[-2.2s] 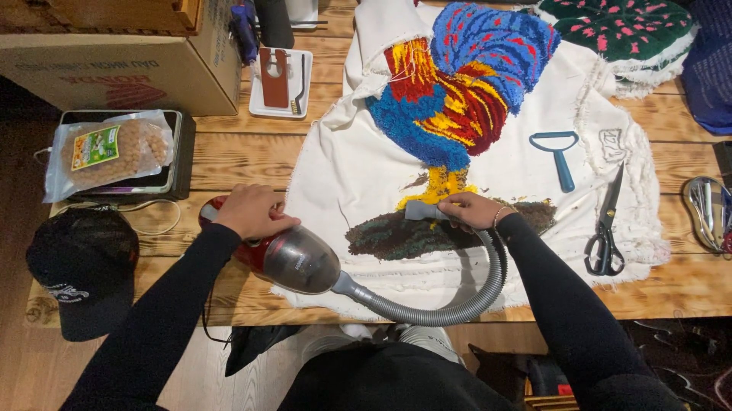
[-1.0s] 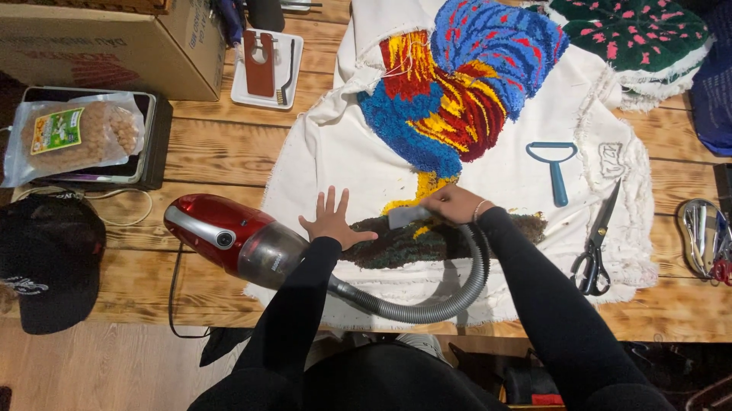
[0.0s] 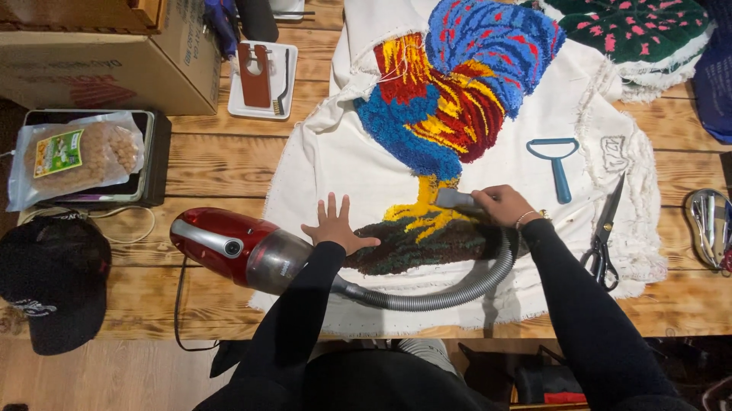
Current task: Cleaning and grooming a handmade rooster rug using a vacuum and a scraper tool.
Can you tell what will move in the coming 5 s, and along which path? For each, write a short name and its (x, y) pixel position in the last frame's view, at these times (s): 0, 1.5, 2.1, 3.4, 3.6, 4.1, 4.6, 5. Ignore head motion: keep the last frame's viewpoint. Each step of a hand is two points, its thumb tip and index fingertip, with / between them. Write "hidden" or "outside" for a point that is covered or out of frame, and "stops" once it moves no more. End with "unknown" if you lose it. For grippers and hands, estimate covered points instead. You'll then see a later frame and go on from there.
red handheld vacuum cleaner: (240, 248) (240, 248) (240, 248) (258, 254) (276, 254) (290, 269) stops
grey vacuum hose nozzle: (453, 200) (445, 227) (476, 238) (519, 224) (566, 227) (551, 255) (596, 266) (576, 255)
left hand: (378, 247)/(345, 197) (421, 253)/(394, 205) (416, 250)/(432, 231) (462, 252)/(445, 201) (461, 252)/(442, 202) (481, 246)/(458, 203) (467, 251)/(499, 240) (510, 278)/(530, 256)
right hand: (473, 195)/(476, 202) (469, 219)/(466, 227) (494, 233)/(494, 237) (542, 231)/(538, 237) (582, 239)/(571, 250) (571, 266)/(563, 275) (618, 289)/(597, 295) (580, 268)/(570, 275)

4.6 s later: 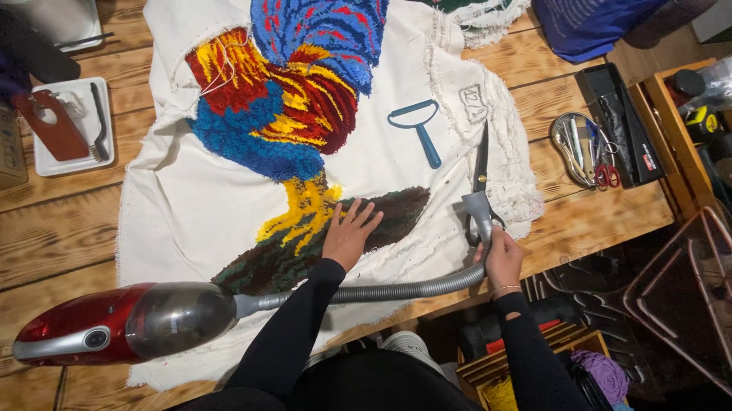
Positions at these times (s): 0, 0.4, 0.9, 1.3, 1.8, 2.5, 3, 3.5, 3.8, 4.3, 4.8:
red handheld vacuum cleaner: (126, 324) (126, 324) (126, 324) (126, 324) (126, 324) (126, 324) (126, 324) (120, 325) (123, 316) (129, 309) (130, 306)
grey vacuum hose nozzle: (477, 209) (457, 204) (439, 223) (461, 228) (432, 226) (421, 209) (382, 210) (330, 181) (320, 193) (308, 181) (307, 142)
left hand: (358, 231)/(385, 210) (407, 244)/(420, 217) (417, 245)/(417, 211) (420, 245)/(418, 206) (424, 247)/(406, 197) (404, 226)/(369, 188) (358, 231)/(329, 189) (344, 237)/(296, 201) (343, 239)/(299, 201) (338, 230)/(302, 210) (319, 206)/(293, 170)
right hand: (499, 226)/(484, 236) (461, 217)/(458, 225) (451, 233)/(448, 236) (476, 243)/(467, 246) (450, 242)/(448, 234) (435, 220)/(432, 211) (400, 216)/(396, 208) (346, 196)/(342, 185) (335, 201)/(333, 189) (320, 184)/(324, 174) (324, 141)/(329, 136)

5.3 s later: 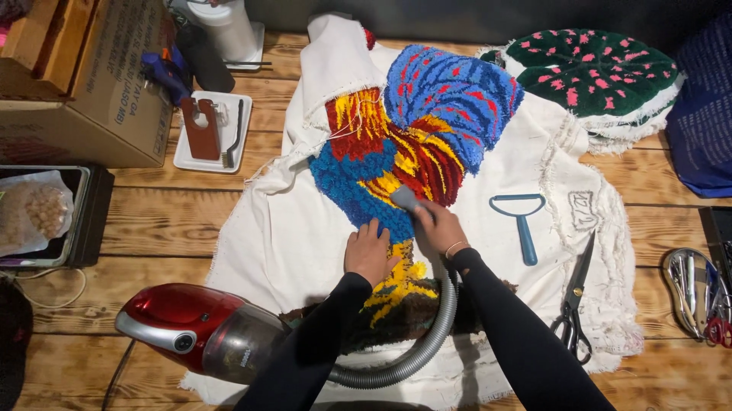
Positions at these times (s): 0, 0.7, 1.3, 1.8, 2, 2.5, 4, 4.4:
grey vacuum hose nozzle: (405, 199) (386, 203) (367, 186) (360, 202) (369, 201) (414, 202) (419, 197) (417, 251)
left hand: (399, 258)/(382, 226) (395, 258)/(384, 227) (356, 217)/(331, 170) (352, 226)/(323, 166) (354, 224)/(318, 175) (351, 224)/(315, 177) (407, 253)/(371, 196) (406, 269)/(375, 205)
right hand: (411, 212)/(413, 204) (394, 204)/(400, 201) (379, 192)/(390, 192) (366, 201)/(379, 201) (380, 205)/(392, 204) (426, 208)/(431, 210) (430, 205)/(431, 214) (430, 257)/(434, 263)

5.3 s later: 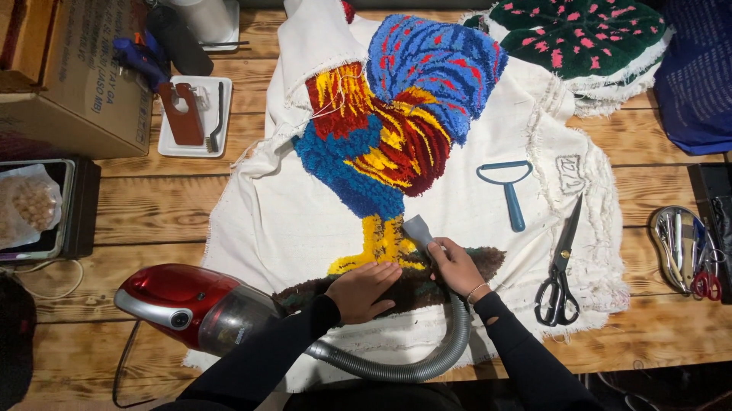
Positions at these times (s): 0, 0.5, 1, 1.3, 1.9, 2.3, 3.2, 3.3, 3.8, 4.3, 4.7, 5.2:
grey vacuum hose nozzle: (417, 231) (411, 236) (414, 236) (412, 236) (395, 229) (412, 261) (444, 243) (466, 239) (431, 185) (399, 183) (387, 176) (383, 148)
left hand: (393, 305)/(395, 269) (395, 306)/(380, 252) (405, 290)/(378, 242) (400, 303)/(383, 259) (384, 302)/(385, 283) (373, 290)/(337, 234) (378, 288)/(340, 242) (378, 291)/(338, 244) (403, 280)/(391, 231) (398, 281)/(393, 238) (394, 268)/(390, 239) (355, 198)/(337, 154)
right hand: (430, 244)/(428, 244) (425, 249)/(427, 245) (428, 251)/(428, 247) (426, 251)/(427, 245) (408, 238)/(413, 235) (427, 266)/(434, 266) (460, 253)/(458, 254) (481, 251)/(476, 252) (439, 194)/(439, 203) (408, 189)/(412, 204) (391, 181)/(401, 201) (390, 153)/(399, 165)

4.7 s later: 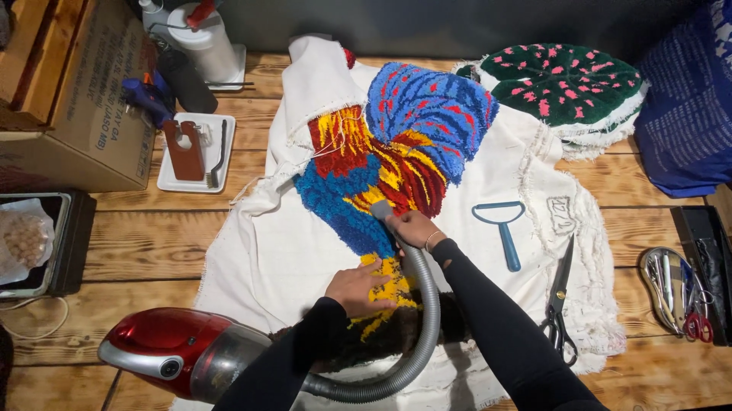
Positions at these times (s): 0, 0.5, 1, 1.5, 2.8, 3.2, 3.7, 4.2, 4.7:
grey vacuum hose nozzle: (383, 211) (379, 183) (375, 169) (357, 199) (410, 191) (409, 162) (397, 149) (368, 155) (340, 194)
left hand: (392, 306)/(387, 275) (352, 234)/(334, 189) (350, 241)/(337, 194) (348, 239)/(337, 192) (350, 241)/(340, 195) (350, 240)/(340, 194) (350, 240)/(339, 194) (350, 240)/(339, 193) (289, 151)/(297, 119)
right hand: (387, 217)/(397, 236) (387, 189)/(395, 200) (379, 173)/(387, 194) (363, 207)/(375, 217) (413, 200)/(424, 207) (410, 170)/(422, 177) (395, 160)/(403, 172) (373, 163)/(380, 177) (354, 209)/(359, 207)

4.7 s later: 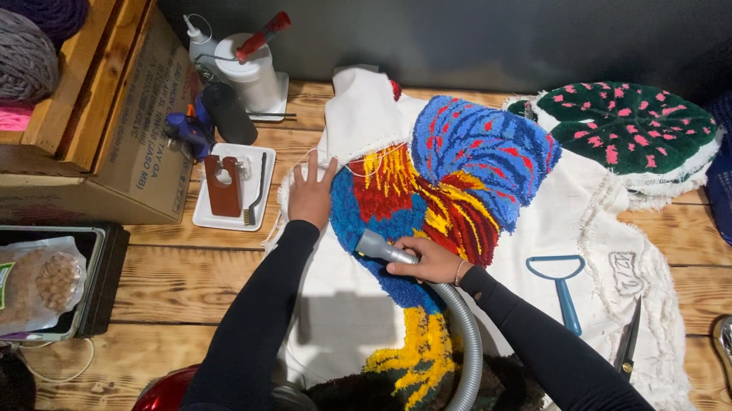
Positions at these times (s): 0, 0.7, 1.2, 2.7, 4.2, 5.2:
grey vacuum hose nozzle: (375, 245) (447, 226) (437, 229) (348, 209) (346, 237) (307, 205)
left hand: (322, 191)/(334, 159) (236, 161)/(229, 165) (249, 167)/(236, 147) (336, 214)/(333, 203) (344, 268)/(299, 217) (313, 231)/(272, 205)
right hand: (390, 265)/(394, 259) (445, 255)/(455, 243) (436, 254)/(447, 244) (358, 231)/(360, 212) (360, 259)/(361, 243) (317, 217)/(323, 207)

